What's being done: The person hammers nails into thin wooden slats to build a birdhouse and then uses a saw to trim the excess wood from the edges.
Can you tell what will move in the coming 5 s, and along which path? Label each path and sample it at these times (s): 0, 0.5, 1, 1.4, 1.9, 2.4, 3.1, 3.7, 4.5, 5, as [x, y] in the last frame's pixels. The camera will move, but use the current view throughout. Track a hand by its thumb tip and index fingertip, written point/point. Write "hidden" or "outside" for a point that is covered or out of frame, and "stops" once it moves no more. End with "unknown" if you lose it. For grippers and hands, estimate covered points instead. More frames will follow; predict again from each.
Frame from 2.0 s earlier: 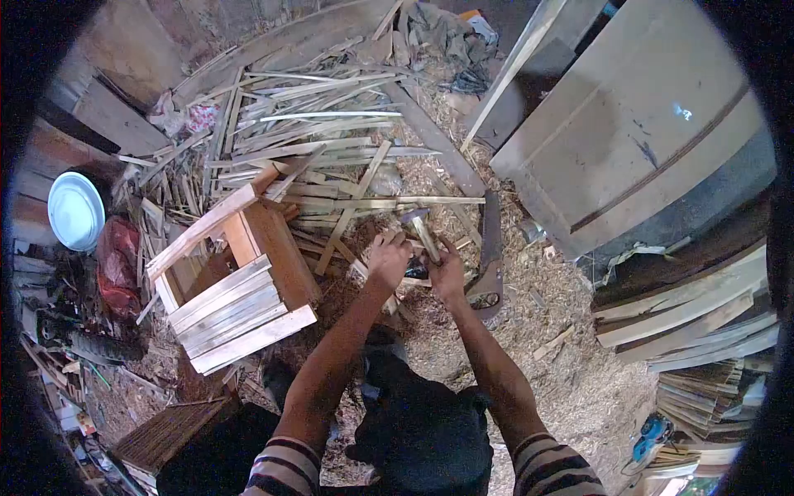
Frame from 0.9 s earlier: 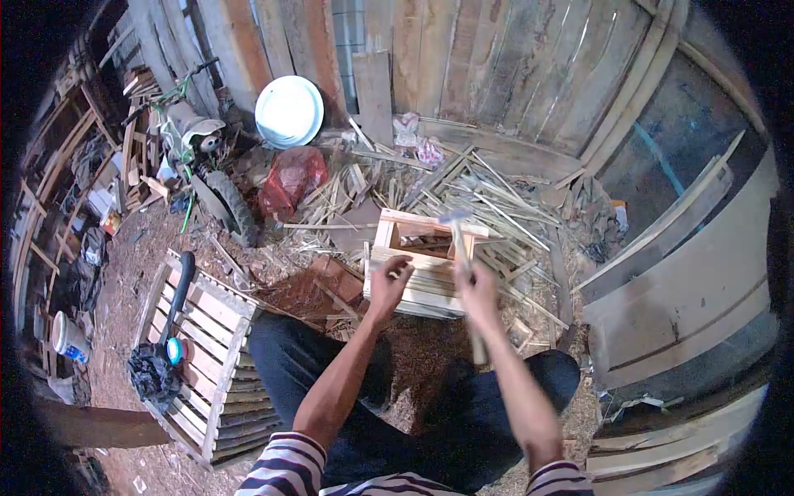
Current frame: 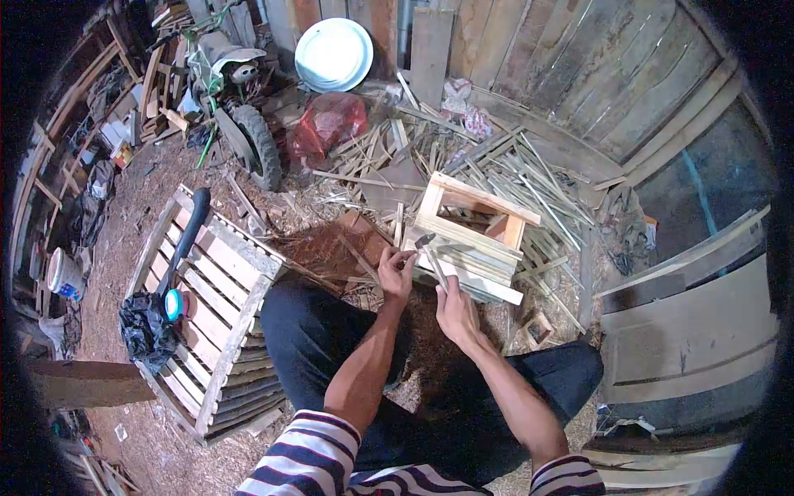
hammer with wooden handle: [438, 270] [432, 272] [432, 270] [470, 246] [478, 243] [487, 216] [468, 214] [468, 218] stops
left hand: [415, 257]/[412, 255] [414, 257]/[411, 254] [414, 256]/[410, 254] [453, 260]/[456, 251] [460, 249]/[459, 242] [407, 206]/[408, 206] [423, 212]/[421, 208] [423, 216]/[422, 213] [425, 218]/[423, 215] [429, 218]/[430, 213]
right hand: [440, 289]/[450, 285] [438, 290]/[447, 285] [438, 288]/[446, 281] [460, 257]/[465, 257] [466, 249]/[464, 254] [487, 235]/[494, 230] [473, 229]/[478, 223] [472, 238]/[478, 226] stops

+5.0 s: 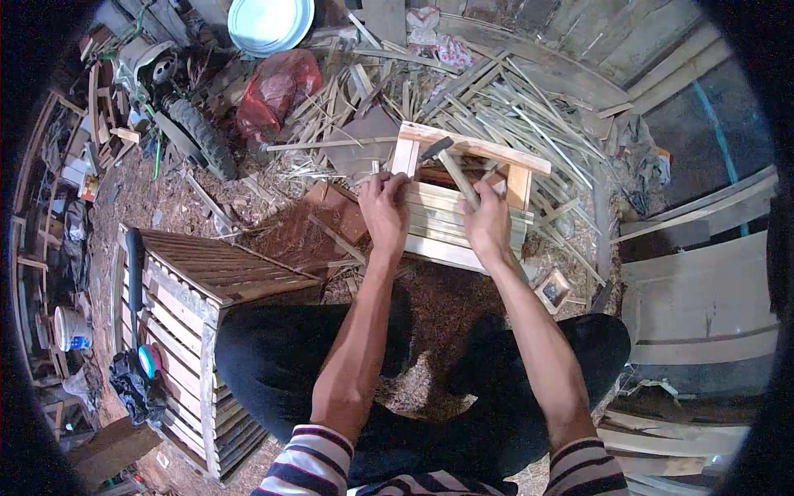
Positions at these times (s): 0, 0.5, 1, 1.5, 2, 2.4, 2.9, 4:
hammer with wooden handle: [462, 181] [461, 181] [460, 182] [460, 184] [460, 183] [461, 182] [455, 221] [436, 207]
left hand: [402, 188]/[402, 180] [382, 179]/[385, 178] [402, 184]/[401, 181] stops
right hand: [465, 203]/[473, 191] [465, 202]/[472, 190] [465, 203]/[474, 192] [464, 201]/[473, 191] [465, 203]/[474, 191] [464, 202]/[474, 190] [454, 235]/[465, 221] [442, 235]/[453, 227]

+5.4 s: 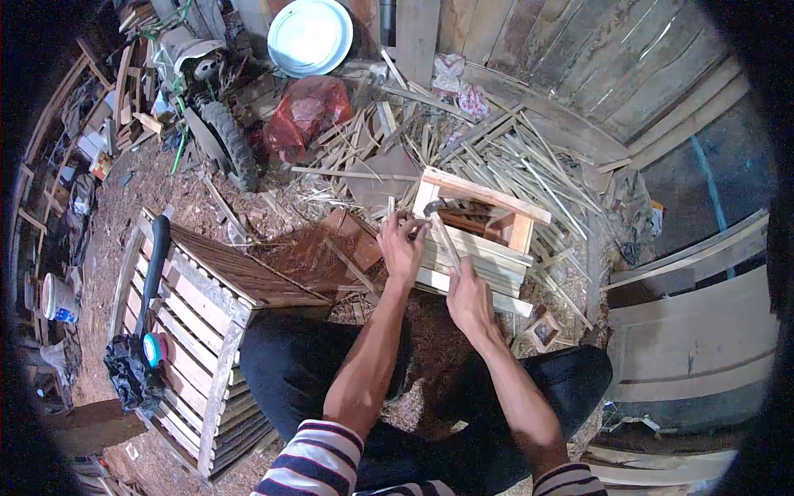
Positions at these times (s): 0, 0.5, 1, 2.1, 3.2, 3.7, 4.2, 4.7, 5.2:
hammer with wooden handle: [449, 244] [445, 247] [448, 248] [461, 255] [453, 255] [417, 251] [430, 254] stops
right hand: [454, 273]/[463, 268] [456, 274]/[462, 272] [455, 274]/[465, 271] [465, 283]/[474, 277] [462, 284]/[468, 280] [427, 280]/[429, 263] [434, 278]/[438, 266] [431, 280]/[433, 268] [434, 281]/[435, 275]

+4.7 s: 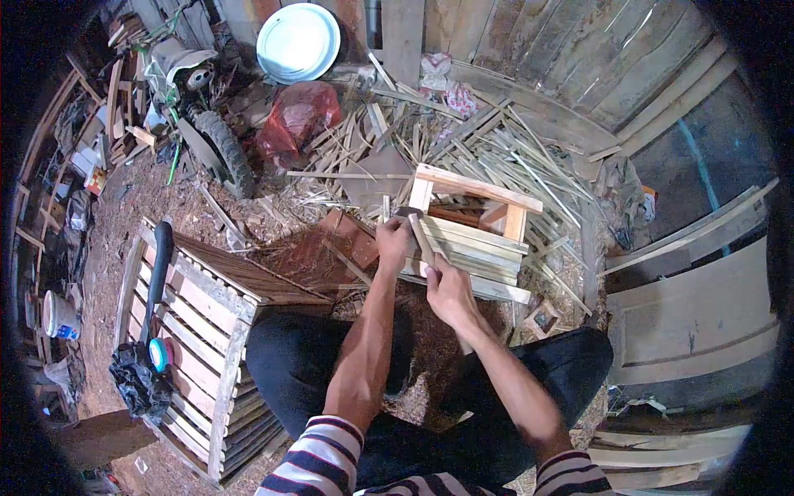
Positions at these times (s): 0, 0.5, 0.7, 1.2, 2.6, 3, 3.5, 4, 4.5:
hammer with wooden handle: [424, 246] [425, 249] [438, 244] [460, 251] [448, 238] [446, 241] [446, 234] stops
right hand: [429, 270]/[430, 258] [432, 270]/[432, 265] [445, 262]/[446, 260] [457, 265]/[464, 271] [450, 261]/[458, 263] stops

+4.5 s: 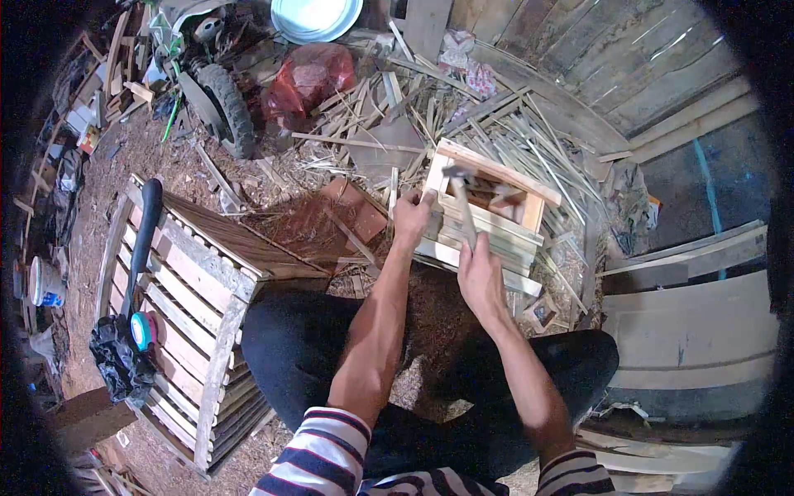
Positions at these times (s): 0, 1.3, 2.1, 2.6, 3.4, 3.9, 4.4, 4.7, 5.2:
hammer with wooden handle: [466, 217] [465, 221] [469, 226] [469, 229] [468, 229] [469, 230] [456, 236] [458, 230] [469, 229]
right hand: [465, 245]/[475, 245] [466, 246]/[476, 244] [469, 247]/[473, 246] [467, 261]/[476, 262] [466, 261]/[476, 264] [468, 261]/[476, 263] [478, 265]/[485, 256] [485, 256]/[491, 247] [500, 247]/[504, 237]

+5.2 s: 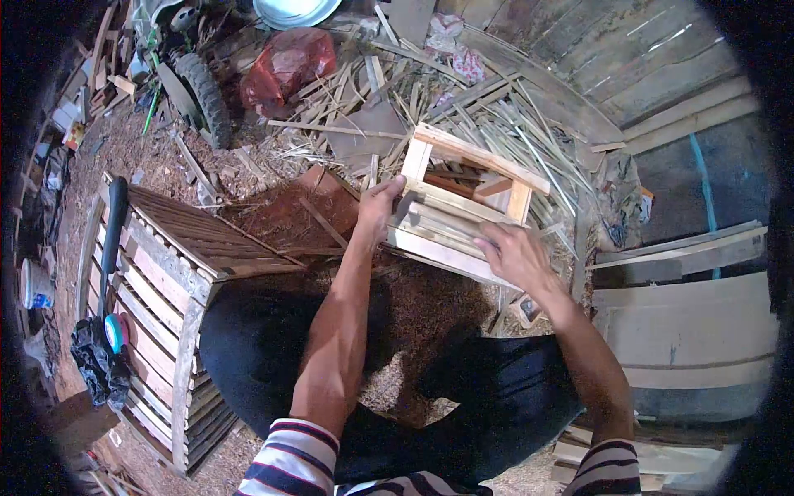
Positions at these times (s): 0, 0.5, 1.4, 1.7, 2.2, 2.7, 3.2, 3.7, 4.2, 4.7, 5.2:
hammer with wooden handle: [447, 221] [447, 227] [458, 209] [446, 208] [444, 215] [451, 200] [451, 208] [455, 213] [461, 213] [471, 201] [455, 214]
right hand: [481, 241]/[486, 230] [484, 243]/[489, 234] [464, 241]/[473, 241] [459, 244]/[470, 242] [460, 243]/[470, 239] [459, 244]/[468, 240] [462, 243]/[472, 234] [468, 247]/[478, 234] [472, 246]/[480, 234] [478, 236]/[486, 233] [464, 246]/[473, 247]

